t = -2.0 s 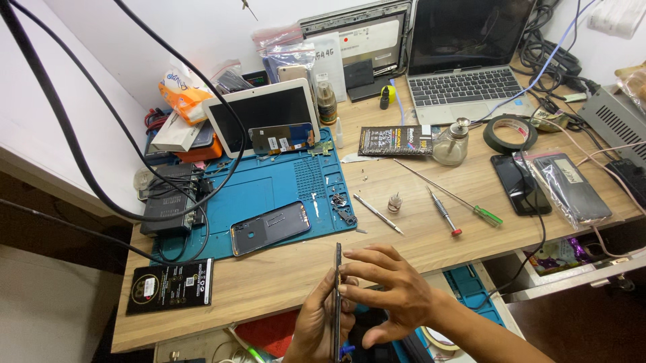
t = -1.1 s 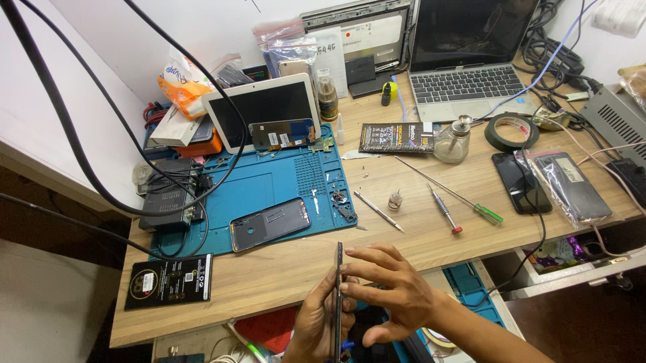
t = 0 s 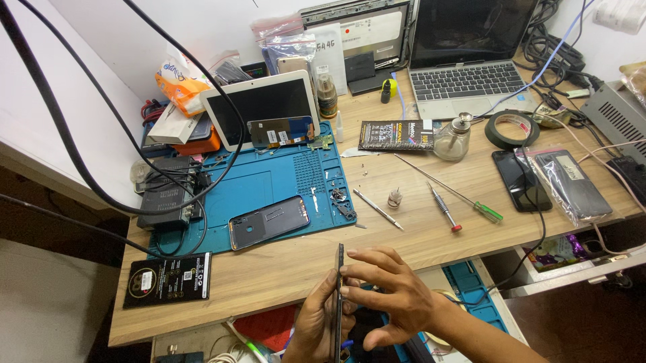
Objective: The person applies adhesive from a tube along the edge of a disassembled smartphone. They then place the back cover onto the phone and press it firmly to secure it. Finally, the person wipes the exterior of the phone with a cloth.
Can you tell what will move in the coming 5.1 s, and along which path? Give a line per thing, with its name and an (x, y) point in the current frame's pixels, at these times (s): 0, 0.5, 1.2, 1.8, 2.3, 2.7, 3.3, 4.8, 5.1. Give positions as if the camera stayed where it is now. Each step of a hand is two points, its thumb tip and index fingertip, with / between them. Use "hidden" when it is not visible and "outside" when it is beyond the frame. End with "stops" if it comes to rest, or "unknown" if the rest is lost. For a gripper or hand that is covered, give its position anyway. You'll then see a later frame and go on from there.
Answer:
black smartphone body: (339, 302) (338, 302) (336, 302) (333, 305) (332, 306) (326, 305) (327, 305) (334, 306) (336, 306)
left hand: (335, 269)/(354, 281) (333, 270)/(346, 275) (330, 271)/(345, 274) (321, 276)/(322, 267) (318, 275)/(330, 265) (315, 274)/(330, 269) (318, 273)/(333, 275) (331, 275)/(344, 273) (331, 275)/(342, 272)
right hand: (369, 350)/(343, 293) (372, 350)/(345, 290) (365, 350)/(338, 291) (345, 293)/(335, 281) (341, 305)/(328, 285) (348, 290)/(330, 272) (349, 303)/(328, 295) (346, 296)/(340, 293) (350, 291)/(340, 287)

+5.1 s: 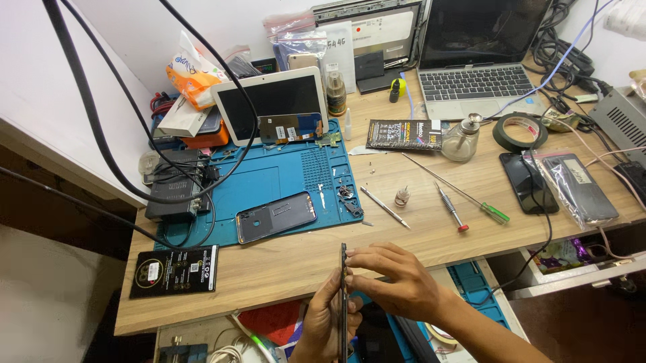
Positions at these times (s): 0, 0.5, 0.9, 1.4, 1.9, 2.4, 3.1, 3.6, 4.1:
black smartphone body: (343, 302) (343, 301) (344, 301) (344, 301) (341, 299) (332, 291) (362, 265) (365, 266) (363, 261)
left hand: (338, 271)/(349, 268) (339, 272)/(347, 270) (339, 273)/(349, 269) (339, 273)/(348, 270) (333, 267)/(346, 267) (312, 266)/(323, 268) (272, 257)/(250, 239) (262, 245)/(243, 194) (274, 244)/(250, 199)
right hand: (360, 285)/(350, 281) (361, 283)/(350, 281) (359, 284)/(351, 283) (361, 279)/(348, 274) (364, 294)/(344, 283) (366, 344)/(356, 289) (402, 264)/(384, 262) (395, 274)/(378, 265) (374, 286)/(374, 260)

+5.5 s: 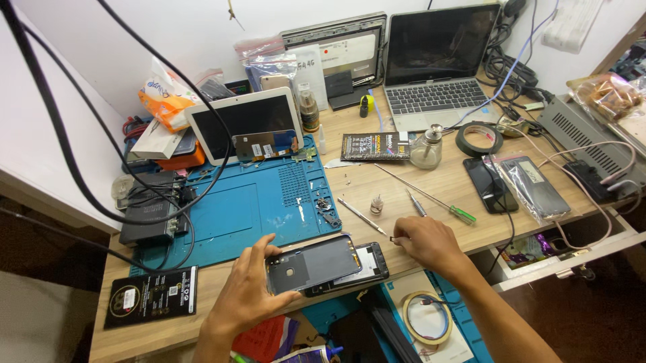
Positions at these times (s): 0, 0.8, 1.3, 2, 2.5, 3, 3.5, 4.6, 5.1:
dark phone back cover: (313, 264) (327, 279) (325, 279) (322, 275) (326, 272) stops
left hand: (297, 297)/(274, 236) (319, 310)/(295, 241) (319, 311)/(295, 245) (316, 304)/(289, 244) (321, 300)/(289, 243) (321, 301)/(291, 248) stops
right hand: (397, 240)/(400, 240) (322, 271)/(320, 265) (327, 270)/(328, 268) (329, 257)/(324, 257) (319, 253)/(322, 253) (319, 251)/(319, 251) (323, 254)/(316, 247) (324, 256)/(328, 255) (327, 256)/(330, 254)

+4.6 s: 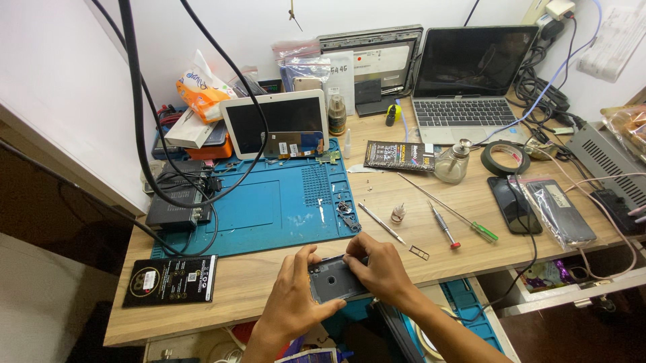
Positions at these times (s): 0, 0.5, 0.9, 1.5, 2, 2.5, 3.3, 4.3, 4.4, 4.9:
dark phone back cover: (349, 276) (350, 277) (351, 277) (351, 279) (347, 280) (348, 284) (347, 296) (351, 305) (352, 306) (350, 291)
left hand: (341, 305)/(317, 247) (343, 305)/(318, 247) (343, 304)/(318, 247) (343, 306)/(319, 249) (339, 308)/(316, 250) (340, 311)/(317, 252) (330, 274)/(322, 274) (342, 311)/(334, 308) (344, 312)/(336, 311) (333, 268)/(327, 269)
right hand: (345, 258)/(349, 257) (347, 258)/(351, 257) (346, 258)/(347, 260) (345, 255)/(343, 256) (347, 256)/(346, 257) (341, 260)/(348, 261) (353, 270)/(358, 270) (374, 311)/(361, 305) (376, 314)/(364, 306) (363, 286)/(355, 271)

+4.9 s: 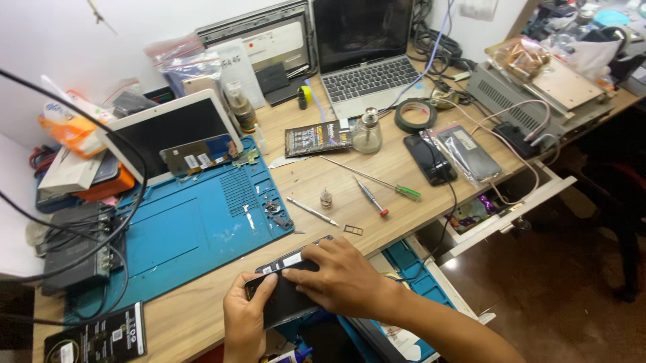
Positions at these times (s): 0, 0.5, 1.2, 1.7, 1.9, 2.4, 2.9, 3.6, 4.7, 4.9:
black smartphone body: (291, 262) (291, 262) (291, 262) (291, 262) (291, 262) (291, 262) (298, 270) (297, 247) (285, 290) (272, 299)
dark phone back cover: (291, 293) (296, 294) (293, 318) (280, 334) (279, 323) (252, 330) (233, 351) (234, 348) (276, 323) (273, 324)
left hand: (271, 275)/(265, 277) (269, 279)/(262, 287) (273, 303)/(265, 309) (259, 321)/(254, 326) (229, 321)/(240, 310) (246, 327)/(250, 303) (228, 352)/(225, 327) (231, 346)/(233, 322) (223, 344)/(277, 285) (213, 353)/(277, 288)
right hand: (298, 287)/(286, 275) (343, 263)/(337, 253) (300, 330)/(292, 301) (297, 360)/(282, 323) (294, 352)/(288, 310) (305, 334)/(297, 280) (324, 283)/(308, 265) (318, 241)/(308, 230) (305, 326)/(289, 269) (293, 330)/(278, 288)

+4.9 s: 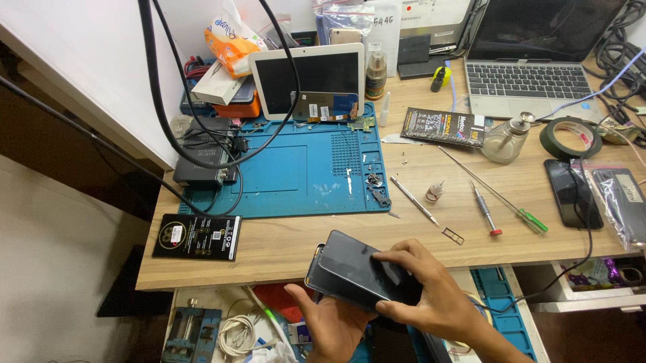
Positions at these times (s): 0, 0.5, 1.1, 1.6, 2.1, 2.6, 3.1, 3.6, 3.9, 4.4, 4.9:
black smartphone body: (369, 268) (357, 282) (358, 282) (354, 282) (359, 292) (369, 300) (358, 294) (346, 289) (340, 288) stops
dark phone back cover: (348, 289) (352, 289) (356, 287) (353, 286) (359, 294) (368, 301) (358, 295) (346, 289) (339, 288) stops
left hand: (290, 289)/(360, 258) (291, 284)/(351, 251) (297, 281)/(353, 252) (333, 275)/(351, 256) (348, 284)/(354, 263) (356, 294)/(364, 283) (347, 286)/(356, 270) (335, 283)/(340, 256) (327, 282)/(336, 250) (322, 280)/(326, 246) (325, 279)/(333, 245)
right hand: (377, 305)/(372, 260) (364, 318)/(358, 272) (362, 314)/(361, 274) (361, 315)/(359, 271) (367, 272)/(366, 263) (354, 265)/(361, 256) (352, 258)/(350, 247) (356, 270)/(360, 270) (368, 279)/(369, 278) (381, 279)/(382, 280) (364, 281)/(368, 259)

